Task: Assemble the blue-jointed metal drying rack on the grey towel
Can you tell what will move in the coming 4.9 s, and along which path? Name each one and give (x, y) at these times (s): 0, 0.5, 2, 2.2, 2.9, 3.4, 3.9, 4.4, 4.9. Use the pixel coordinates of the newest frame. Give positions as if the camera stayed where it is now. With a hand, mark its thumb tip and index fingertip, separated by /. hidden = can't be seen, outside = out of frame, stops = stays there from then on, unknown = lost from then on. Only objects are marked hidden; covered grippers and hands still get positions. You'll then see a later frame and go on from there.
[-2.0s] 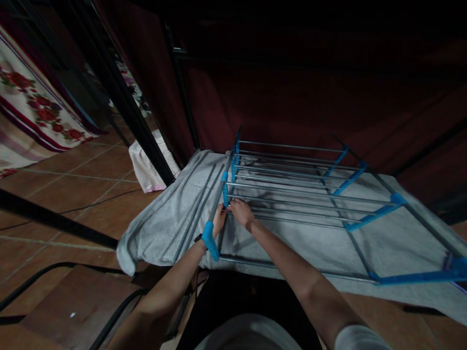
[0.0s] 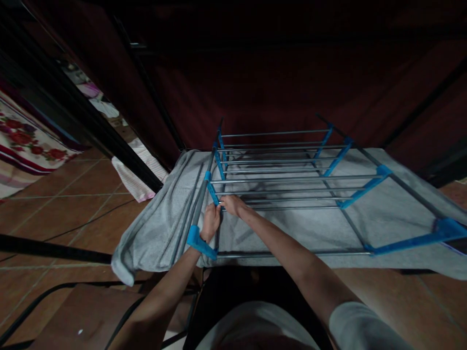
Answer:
silver metal rod: (182, 210) (182, 210) (182, 210) (182, 210) (182, 210) (182, 210) (183, 203) (161, 202) (299, 265)
left hand: (219, 206)/(221, 210) (218, 206)/(220, 209) (218, 205)/(220, 208) (218, 206)/(220, 208) (218, 213)/(219, 208) (179, 243)/(184, 237) (178, 246)/(178, 244) (164, 244)/(167, 247) (210, 312)/(215, 300)
right hand: (220, 205)/(220, 207) (220, 204)/(220, 207) (220, 203)/(221, 205) (220, 203)/(220, 204) (254, 227)/(246, 223) (272, 241)/(264, 239) (271, 239)/(266, 239) (271, 238)/(264, 238) (277, 248)/(272, 243)

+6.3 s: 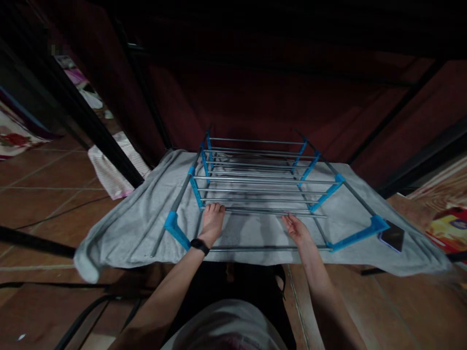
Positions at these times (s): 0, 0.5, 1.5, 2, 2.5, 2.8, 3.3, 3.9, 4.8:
silver metal rod: (264, 213) (254, 205) (272, 223) (275, 228) (277, 231) (272, 231) (269, 239) (272, 238) (274, 236)
left hand: (220, 213)/(225, 211) (216, 210)/(219, 205) (215, 227)/(219, 221) (216, 234)/(221, 226) (215, 239)/(219, 229) (212, 240)/(220, 231) (214, 247)/(223, 236) (215, 249)/(222, 249) (178, 227)/(173, 209)
right hand: (288, 216)/(290, 214) (281, 208)/(284, 207) (302, 225)/(299, 229) (316, 226)/(314, 231) (318, 228)/(316, 232) (318, 230)/(312, 230) (267, 246)/(260, 249) (198, 236)/(199, 245) (187, 242)/(189, 243)

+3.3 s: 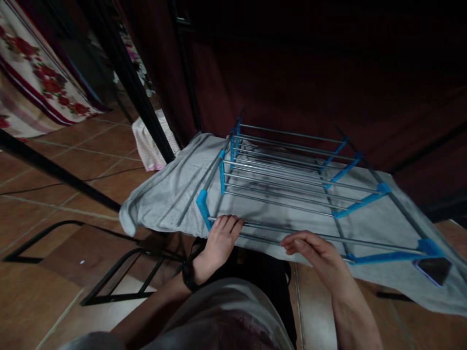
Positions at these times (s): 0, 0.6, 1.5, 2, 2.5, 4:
silver metal rod: (299, 234) (301, 234) (304, 233) (303, 230) stops
left hand: (234, 229)/(244, 222) (234, 232)/(240, 233) (207, 204)/(203, 187) (206, 206)/(203, 187) (202, 208)/(202, 189) (207, 213)/(206, 191)
right hand: (293, 241)/(282, 242) (221, 217)/(221, 225) (211, 219)/(211, 220) (210, 215)/(212, 218) (211, 207)/(212, 210) (211, 214)/(212, 211)

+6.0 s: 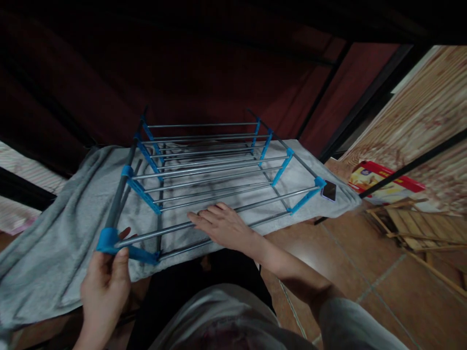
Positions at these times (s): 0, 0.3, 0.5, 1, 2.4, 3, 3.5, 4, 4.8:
silver metal rod: (120, 209) (120, 209) (120, 209) (120, 209) (128, 174) (237, 262) (233, 241) (232, 238) (232, 236)
right hand: (201, 227)/(189, 219) (234, 246)/(221, 239) (255, 249)/(246, 242) (254, 237)/(247, 230) (194, 279)/(180, 279) (265, 241)/(254, 245) (267, 219)/(261, 222) stops

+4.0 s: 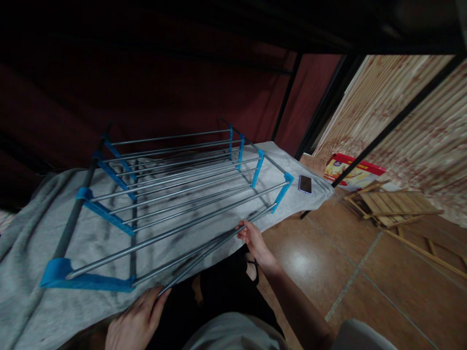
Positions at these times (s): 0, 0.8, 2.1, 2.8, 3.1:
left hand: (154, 300)/(164, 290) (160, 291)/(164, 285) (167, 277)/(177, 277) (175, 287)/(183, 280) (119, 317)/(126, 304)
right hand: (245, 221)/(240, 225) (244, 219)/(241, 223) (130, 287)/(132, 295) (129, 296)/(129, 291) (127, 296)/(130, 294)

